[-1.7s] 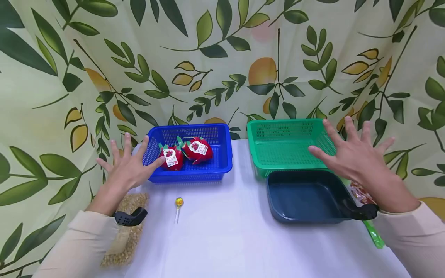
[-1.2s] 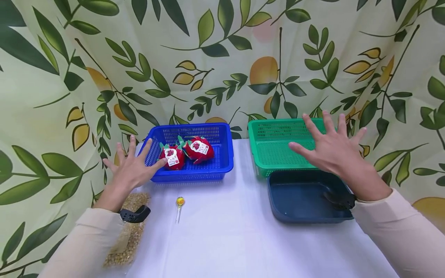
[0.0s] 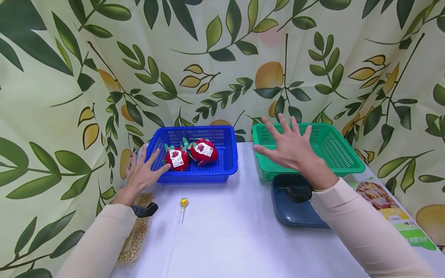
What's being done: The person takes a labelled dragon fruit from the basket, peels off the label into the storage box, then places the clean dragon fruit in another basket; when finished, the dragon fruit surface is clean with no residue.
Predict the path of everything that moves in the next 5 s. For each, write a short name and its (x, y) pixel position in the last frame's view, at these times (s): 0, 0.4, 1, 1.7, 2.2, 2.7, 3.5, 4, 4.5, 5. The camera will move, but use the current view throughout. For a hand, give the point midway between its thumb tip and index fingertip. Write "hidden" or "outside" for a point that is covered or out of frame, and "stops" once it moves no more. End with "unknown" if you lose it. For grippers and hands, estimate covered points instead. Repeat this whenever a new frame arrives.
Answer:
left hand: (162, 157) (161, 159) (156, 161) stops
right hand: (263, 131) (257, 132) (246, 132) (225, 132) (211, 135) (203, 139) (201, 145) (200, 149) (202, 148) (206, 144)

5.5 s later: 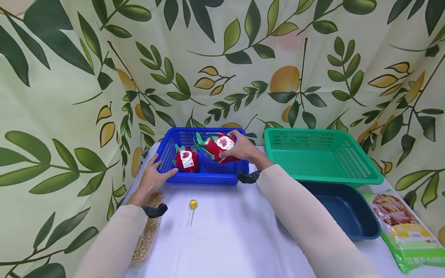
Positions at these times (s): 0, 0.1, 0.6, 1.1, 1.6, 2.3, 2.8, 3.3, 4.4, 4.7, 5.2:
red dragon fruit: (222, 148) (224, 149) (230, 163) (235, 186) (238, 210) (243, 214) stops
white fruit label sticker: (225, 142) (228, 143) (239, 158) (248, 183) (248, 207) (255, 210) (251, 209) stops
right hand: (226, 145) (227, 145) (236, 159) (244, 183) (245, 209) (250, 211) (249, 211) stops

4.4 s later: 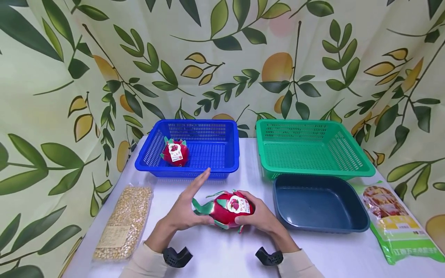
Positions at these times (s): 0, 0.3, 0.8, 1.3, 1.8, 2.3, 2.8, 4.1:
left hand: (214, 196) (223, 202) (230, 209) stops
right hand: (236, 207) (237, 207) (236, 208) (236, 206) (235, 197) (231, 201) (233, 203) (246, 197)

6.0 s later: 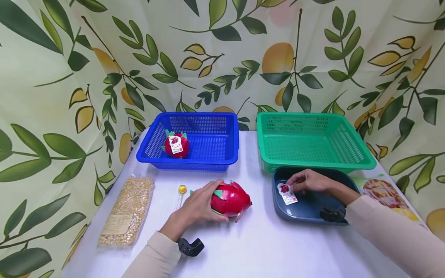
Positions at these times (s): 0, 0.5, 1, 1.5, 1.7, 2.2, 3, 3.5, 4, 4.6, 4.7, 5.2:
red dragon fruit: (229, 200) (229, 201) (229, 200) (229, 200) (229, 200) (229, 200) (229, 200) (245, 184) (289, 156) (326, 141) (327, 142) (333, 150)
left hand: (228, 201) (228, 201) (228, 201) (228, 201) (228, 201) (228, 200) (229, 201) (245, 184) (289, 154) (326, 140) (327, 140) (333, 147)
right hand: (292, 190) (292, 194) (289, 193) (296, 185) (301, 180) (330, 160) (363, 154) (361, 160) stops

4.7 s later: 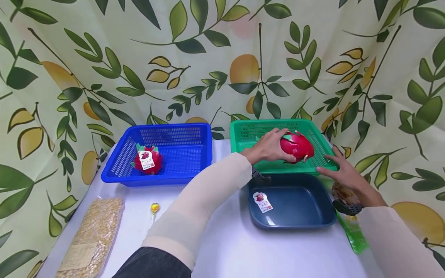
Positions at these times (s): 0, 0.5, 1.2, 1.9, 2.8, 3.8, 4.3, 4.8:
red dragon fruit: (295, 147) (301, 154) (306, 156) (299, 154) stops
left hand: (295, 145) (301, 151) (304, 154) (304, 146) (263, 131) (188, 133) (162, 141) (140, 150)
right hand: (326, 162) (325, 162) (326, 162) (327, 161) (328, 153) (314, 144) unknown

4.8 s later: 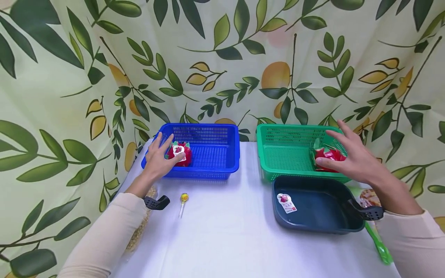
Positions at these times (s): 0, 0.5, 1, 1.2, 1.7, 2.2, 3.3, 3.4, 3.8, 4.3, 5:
left hand: (178, 144) (164, 151) (157, 157) (157, 157) unknown
right hand: (328, 145) (320, 145) (311, 144) (305, 143) (275, 137) (245, 130) (200, 136) (198, 137) (188, 143) (182, 147) (178, 152)

